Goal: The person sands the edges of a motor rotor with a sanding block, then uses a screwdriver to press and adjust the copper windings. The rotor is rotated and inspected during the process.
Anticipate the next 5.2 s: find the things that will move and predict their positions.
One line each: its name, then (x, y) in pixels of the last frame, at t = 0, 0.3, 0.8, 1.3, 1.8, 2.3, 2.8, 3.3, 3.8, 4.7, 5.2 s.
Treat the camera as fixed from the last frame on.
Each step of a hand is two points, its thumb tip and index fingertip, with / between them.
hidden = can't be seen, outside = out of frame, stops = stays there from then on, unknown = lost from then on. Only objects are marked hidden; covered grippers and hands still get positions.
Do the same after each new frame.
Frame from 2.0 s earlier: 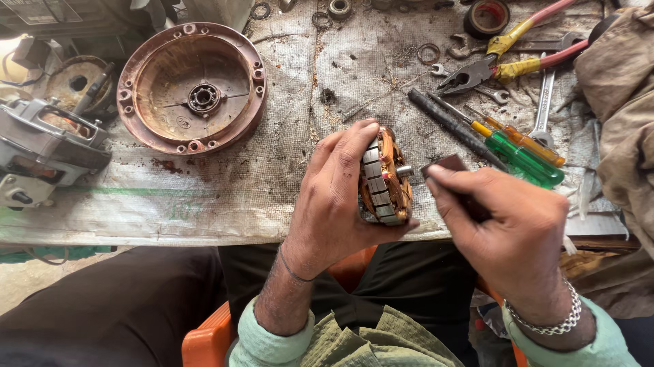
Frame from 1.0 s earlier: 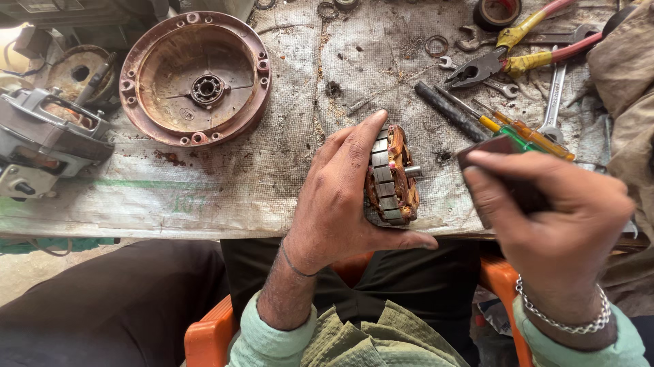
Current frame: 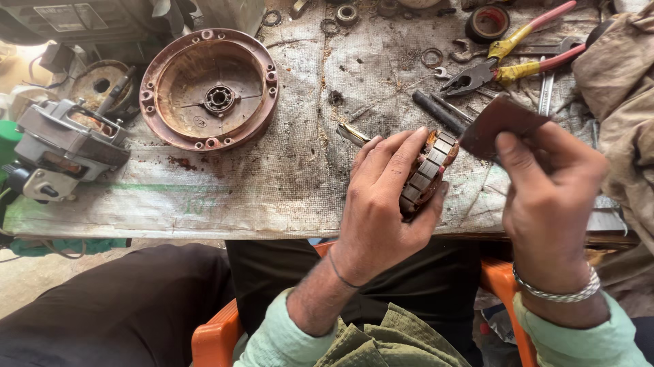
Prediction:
motor rotor with copper windings and shaft: (418, 174) (423, 180) (422, 187) (426, 193) (417, 191) (408, 188) (406, 193) (401, 193) (403, 193) (408, 193) (413, 193)
dark red-brown folded sandpaper: (502, 128) (466, 154) (477, 182) (483, 183) (482, 173) (469, 185) (468, 181) (461, 185) (446, 202) (460, 183) (462, 182)
left hand: (446, 189)/(419, 130) (460, 195)/(436, 139) (447, 203)/(441, 151) (454, 213)/(443, 162) (439, 205)/(431, 164) (434, 195)/(425, 160) (434, 207)/(420, 175) (431, 204)/(421, 175) (440, 213)/(422, 181) stops
right hand: (506, 136)/(502, 118) (483, 158)/(472, 147) (459, 207)/(472, 184) (435, 223)/(455, 207) (458, 204)/(469, 191) (424, 228)/(445, 212) (458, 201)/(457, 194) (443, 203)/(446, 188) (419, 247)/(431, 219) (456, 195)/(458, 186) (474, 202)/(461, 196)

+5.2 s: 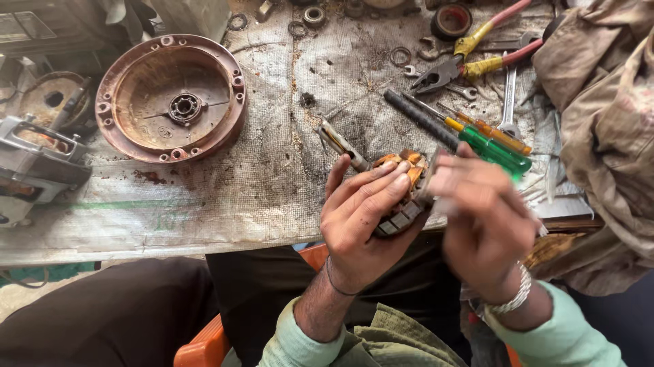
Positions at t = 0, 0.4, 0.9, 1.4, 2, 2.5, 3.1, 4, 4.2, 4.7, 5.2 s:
motor rotor with copper windings and shaft: (392, 192) (391, 194) (384, 199) (383, 198) (383, 201) (386, 200) (387, 199) (387, 196) (384, 198) stops
dark red-brown folded sandpaper: (439, 177) (427, 207) (422, 200) (428, 193) (414, 218) (420, 212) (436, 189) (433, 198) (418, 213) (425, 201) (424, 197)
left hand: (420, 204)/(403, 180) (417, 210)/(407, 181) (421, 210)/(392, 168) (411, 208)/(397, 173) (403, 214)/(391, 173) (414, 218)/(399, 177) (417, 214)/(398, 180) (412, 213)/(392, 173) (399, 212)/(388, 173) (411, 214)/(390, 177) (410, 211)/(393, 177)
right hand: (452, 196)/(439, 191) (399, 229)/(403, 213) (403, 238)/(421, 203) (409, 229)/(416, 207) (397, 245)/(398, 237) (397, 245)/(401, 232) (414, 221)/(430, 200) (414, 232)/(425, 211) (394, 241)/(404, 226) (419, 213)/(419, 205) (417, 210)/(416, 209)

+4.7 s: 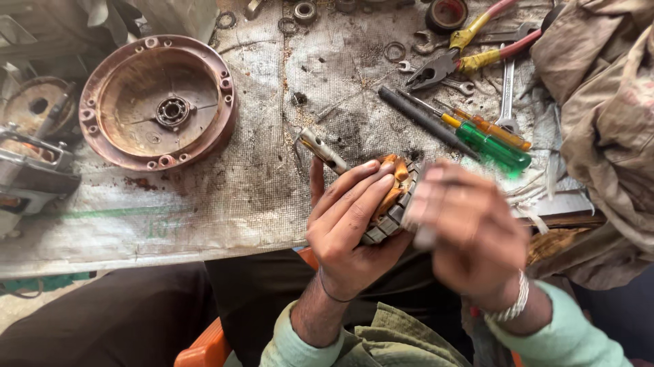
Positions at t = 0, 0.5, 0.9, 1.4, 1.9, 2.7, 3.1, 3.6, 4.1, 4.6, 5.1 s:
motor rotor with copper windings and shaft: (381, 198) (380, 199) (382, 201) (382, 199) (379, 196) (372, 194) (386, 196) (383, 197) (378, 198) (393, 193) (400, 192)
dark red-brown folded sandpaper: (424, 200) (423, 195) (419, 213) (424, 204) (414, 215) (440, 184) (437, 187) (429, 192) (430, 184) (448, 192) (426, 248)
left hand: (410, 213)/(389, 176) (410, 210)/(392, 176) (410, 218)/(391, 182) (417, 221)/(394, 178) (405, 207)/(392, 173) (408, 204)/(382, 173) (417, 210)/(397, 183) (410, 212)/(394, 183) (414, 211)/(393, 185) (421, 203)/(409, 179) (432, 216)/(427, 179)
right hand: (419, 212)/(418, 204) (416, 208)/(416, 208) (412, 244)/(415, 229) (402, 225)/(403, 214) (402, 226)/(401, 223) (430, 188)/(438, 172) (414, 215)/(425, 201) (407, 219)/(413, 205) (399, 218)/(404, 204) (434, 202)/(450, 185) (425, 242)/(423, 233)

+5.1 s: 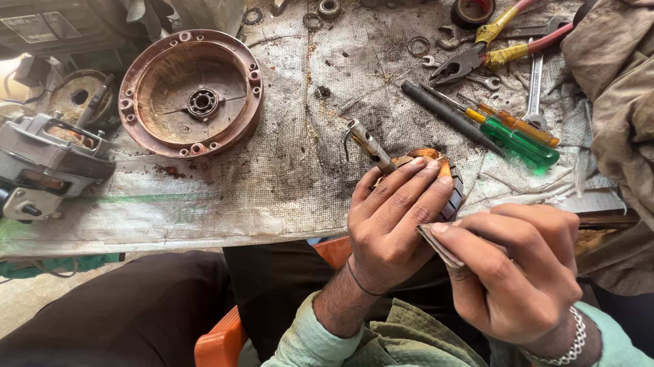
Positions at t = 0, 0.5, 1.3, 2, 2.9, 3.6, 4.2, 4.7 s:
motor rotor with copper windings and shaft: (420, 188) (423, 188) (419, 188) (413, 189) (403, 188) (409, 189) (405, 189) (402, 187)
dark red-brown folded sandpaper: (446, 245) (485, 228) (500, 200) (519, 164) (496, 177) (475, 137) (485, 151) (464, 169)
left hand: (452, 213)/(448, 175) (452, 206)/(452, 177) (449, 203)/(444, 171) (451, 197)/(436, 173) (442, 196)/(416, 168) (443, 200)/(425, 171) (442, 199)/(413, 170) (439, 196)/(410, 167)
right hand: (444, 238)/(443, 229) (468, 228)/(474, 216) (420, 246)/(484, 174) (611, 153)/(524, 134) (545, 131)/(484, 141) (450, 137)/(456, 117) (464, 155)/(472, 125) (459, 168)/(464, 162)

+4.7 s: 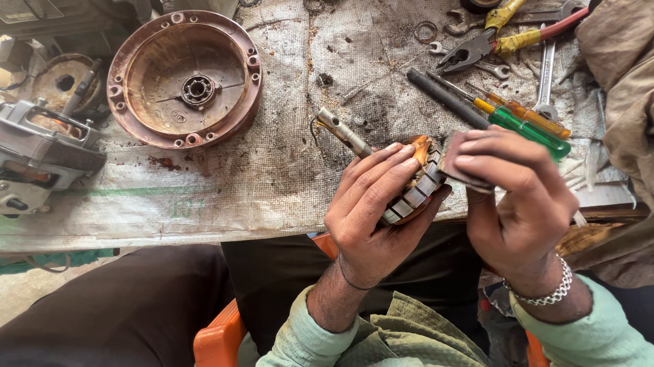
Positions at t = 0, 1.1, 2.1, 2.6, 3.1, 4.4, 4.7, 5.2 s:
dark red-brown folded sandpaper: (469, 161) (448, 193) (450, 164) (448, 167) (446, 169) (455, 161) (456, 165) (456, 170)
left hand: (442, 189)/(413, 159) (433, 194)/(413, 167) (436, 198)/(417, 175) (432, 194)/(411, 173) (430, 198)/(413, 173) (438, 197)/(414, 175) (437, 195)/(417, 175) (437, 203)/(412, 182)
right hand: (463, 160)/(469, 154) (431, 199)/(445, 185) (462, 176)/(456, 170) (456, 176)/(447, 173) (455, 176)/(443, 173) (455, 168)/(447, 167) (471, 174)/(450, 176) (467, 175)/(454, 176)

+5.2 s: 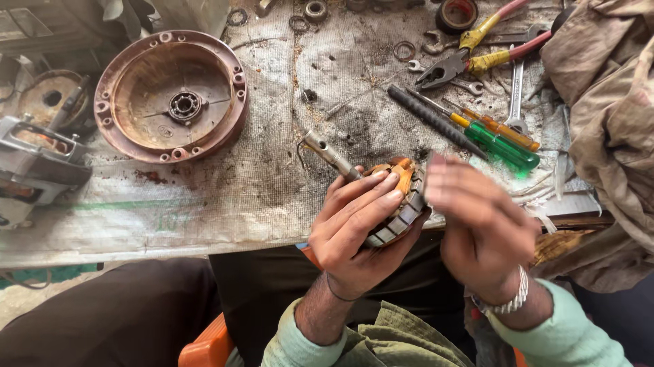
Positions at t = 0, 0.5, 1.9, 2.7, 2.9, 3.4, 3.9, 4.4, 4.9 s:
dark red-brown folded sandpaper: (437, 180) (427, 170) (444, 166) (434, 192) (440, 173) (440, 186) (443, 166) (448, 165) (435, 193)
left hand: (421, 212)/(396, 192) (415, 201)/(392, 170) (411, 199)/(393, 171) (411, 209)/(394, 178) (411, 203)/(395, 175) (410, 209)/(396, 176) (409, 200)/(392, 174) (412, 203)/(395, 178) (404, 210)/(394, 179)
right hand: (448, 185)/(435, 186) (426, 193)/(422, 188) (428, 194)/(426, 184) (415, 220)/(409, 213) (435, 203)/(429, 195) (419, 204)/(414, 196) (437, 193)/(422, 192) (440, 192)/(431, 190) (419, 223)/(411, 220)

